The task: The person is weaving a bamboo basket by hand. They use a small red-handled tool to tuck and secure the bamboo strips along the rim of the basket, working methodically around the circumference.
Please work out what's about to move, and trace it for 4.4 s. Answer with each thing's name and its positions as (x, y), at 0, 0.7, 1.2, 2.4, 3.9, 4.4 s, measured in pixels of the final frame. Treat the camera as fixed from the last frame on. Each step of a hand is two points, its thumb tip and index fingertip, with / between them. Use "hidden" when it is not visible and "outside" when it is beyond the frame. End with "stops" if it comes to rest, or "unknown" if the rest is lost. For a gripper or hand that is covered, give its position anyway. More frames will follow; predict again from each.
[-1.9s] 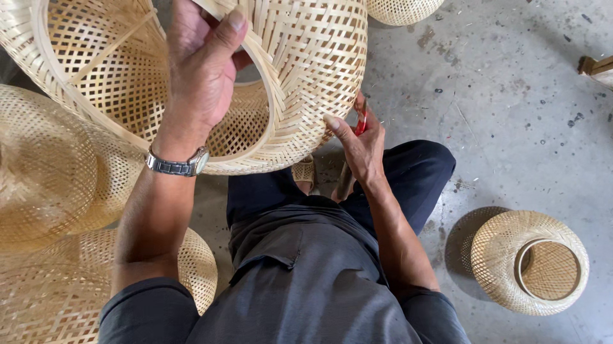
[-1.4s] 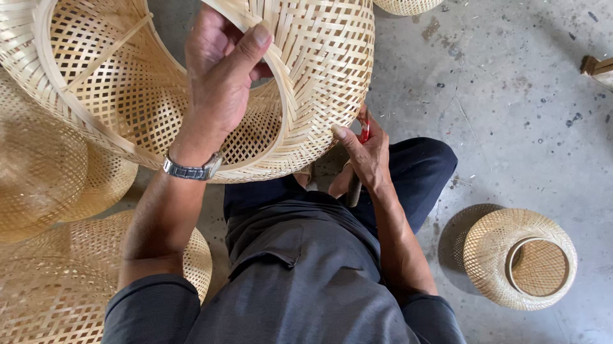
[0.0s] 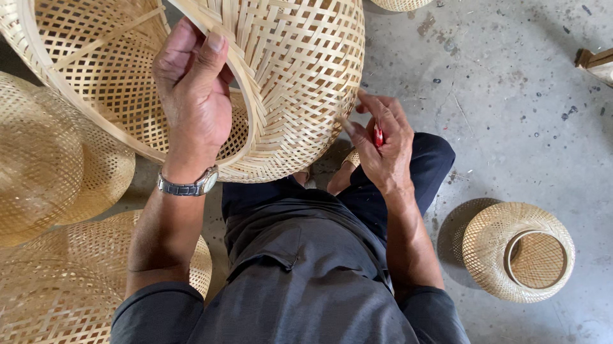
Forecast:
large woven bamboo basket: (196, 67) (216, 73) (223, 75) (199, 76) (202, 76) (197, 73)
knife with red band and wooden handle: (377, 141) (364, 128) (362, 129) (354, 163) (347, 172) (347, 171)
left hand: (213, 39)/(221, 18) (198, 33)/(210, 6) (201, 30)/(213, 9) (264, 73)/(268, 51) (290, 102)/(268, 83) (290, 102)/(266, 82)
right hand: (347, 124)/(360, 95) (322, 141)/(329, 101) (319, 144)/(325, 104) (324, 152)/(334, 116) (321, 160)/(331, 122) (320, 161)/(329, 122)

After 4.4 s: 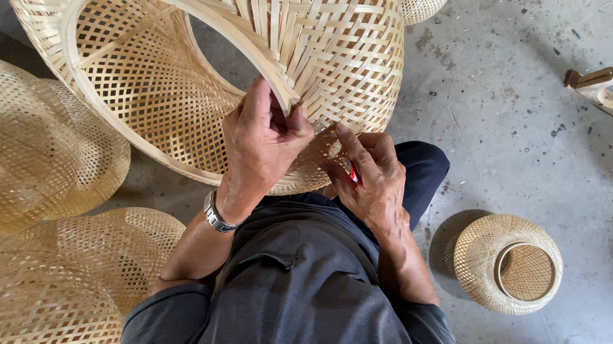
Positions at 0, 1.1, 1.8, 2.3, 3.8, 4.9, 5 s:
large woven bamboo basket: (216, 72) (245, 66) (279, 84) (287, 87) (296, 87) (221, 61) (220, 62)
knife with red band and wooden handle: (354, 177) (428, 119) (492, 89) (489, 98) (474, 102) (395, 125) (391, 125)
left hand: (304, 106)/(283, 85) (303, 131)/(295, 103) (300, 140)/(296, 95) (298, 140)/(298, 97) (296, 126)/(300, 111) (316, 71)/outside (327, 83)/(273, 3)
right hand: (327, 165)/(341, 128) (392, 90)/(404, 73) (395, 117)/(392, 83) (401, 118)/(395, 90) (460, 93)/(450, 30) (354, 123)/(405, 58) (350, 124)/(400, 59)

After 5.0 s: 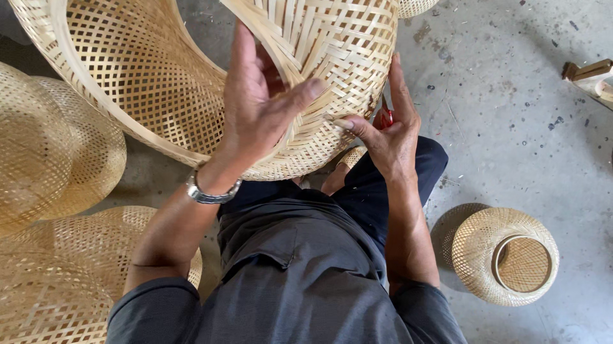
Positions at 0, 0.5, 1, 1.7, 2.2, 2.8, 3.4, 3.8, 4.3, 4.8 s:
large woven bamboo basket: (211, 62) (208, 60) (202, 56) (208, 61) (214, 70) (211, 70) (222, 76) (227, 79) (231, 75) (237, 76)
knife with red band and wooden handle: (385, 122) (379, 125) (379, 132) (391, 176) (394, 198) (400, 162) (409, 165) (482, 79) (420, 163) (426, 161)
left hand: (318, 81)/(262, 2) (300, 79)/(269, 30) (318, 94)/(280, 44) (277, 67)/(298, 74) (305, 79)/(324, 82) (301, 85)/(320, 91) (305, 97)/(324, 90) (299, 101)/(320, 85) (303, 104)/(323, 99) (297, 104)/(317, 99)
right hand: (344, 123)/(393, 57) (336, 124)/(386, 60) (338, 131)/(388, 71) (398, 145)/(397, 125) (413, 169)/(396, 154) (337, 143)/(355, 85) (341, 137)/(337, 96) (466, 88)/(504, 48) (352, 142)/(370, 81) (374, 122)/(370, 95)

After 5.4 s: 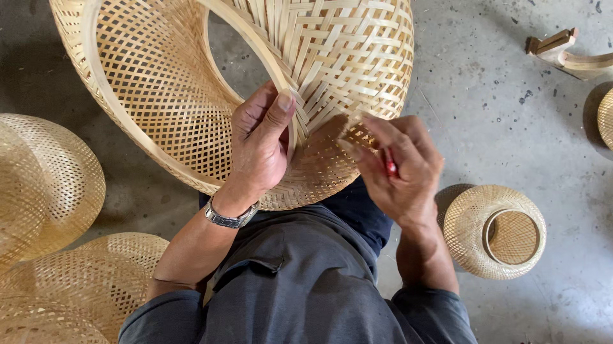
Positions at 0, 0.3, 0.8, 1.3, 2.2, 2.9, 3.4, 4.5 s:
large woven bamboo basket: (235, 81) (236, 82) (236, 84) (236, 80) (281, 77) (198, 65) (193, 70) (216, 78)
knife with red band and wooden handle: (391, 166) (370, 160) (368, 158) (373, 159) (431, 146) (359, 153) (354, 159) (358, 147)
left hand: (284, 101)/(300, 86) (284, 106)/(299, 80) (284, 106)/(300, 79) (284, 104)/(303, 85) outside outside (264, 58)/(240, 2) (265, 109)/(240, 54)
right hand: (350, 146)/(370, 118) (334, 141)/(355, 107) (332, 141)/(350, 110) (340, 140)/(365, 109) (408, 131)/(439, 70) (334, 126)/(346, 90) (323, 138)/(342, 98) (338, 129)/(345, 107)

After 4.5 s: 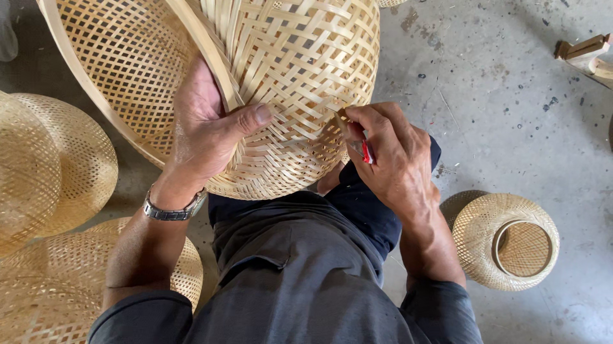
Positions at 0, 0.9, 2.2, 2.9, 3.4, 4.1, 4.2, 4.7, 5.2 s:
large woven bamboo basket: (218, 76) (214, 84) (211, 84) (236, 78) (243, 81) (240, 76) (240, 73) (229, 62) (239, 67)
knife with red band and wooden handle: (367, 153) (365, 145) (370, 128) (424, 118) (390, 118) (417, 126) (405, 131) (404, 137) (381, 152)
left hand: (268, 111)/(244, 51) (277, 110)/(265, 66) (272, 88)/(265, 41) (262, 98)/(263, 57) (255, 101)/(258, 68) (244, 91)/(246, 64) (238, 87)/(241, 55) (266, 108)/(255, 71) (270, 123)/(259, 81)
right hand: (347, 133)/(354, 110) (320, 155)/(323, 110) (327, 122)/(339, 83) (362, 138)/(385, 80) (339, 151)/(348, 96) (377, 108)/(398, 71) (381, 105)/(396, 70) (368, 102)/(386, 84) (352, 120)/(366, 105)

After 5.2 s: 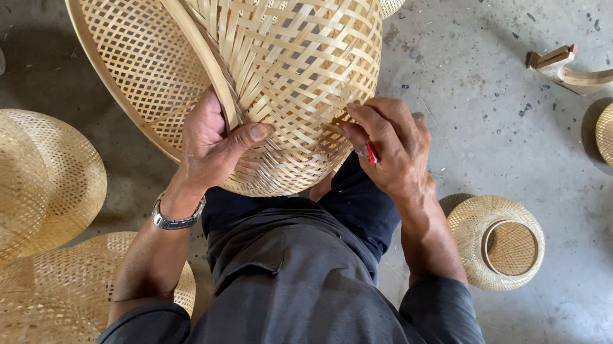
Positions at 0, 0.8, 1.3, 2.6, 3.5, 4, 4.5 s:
large woven bamboo basket: (230, 76) (231, 82) (267, 76) (149, 70) (144, 71) (146, 71) (153, 66)
knife with red band and wooden handle: (371, 154) (410, 132) (398, 136) (350, 132) (312, 165) (306, 170) (313, 169)
left hand: (262, 129)/(250, 89) (262, 139)/(254, 98) outside (209, 28)/(230, 35) (213, 58)/(226, 42) (214, 61)/(220, 38) (217, 62)/(233, 47)
right hand: (341, 124)/(354, 109) (362, 128)/(399, 80) (366, 131)/(404, 60) (328, 104)/(334, 76) (286, 156)/(294, 88) (279, 166)/(290, 91) (292, 164)/(298, 108)

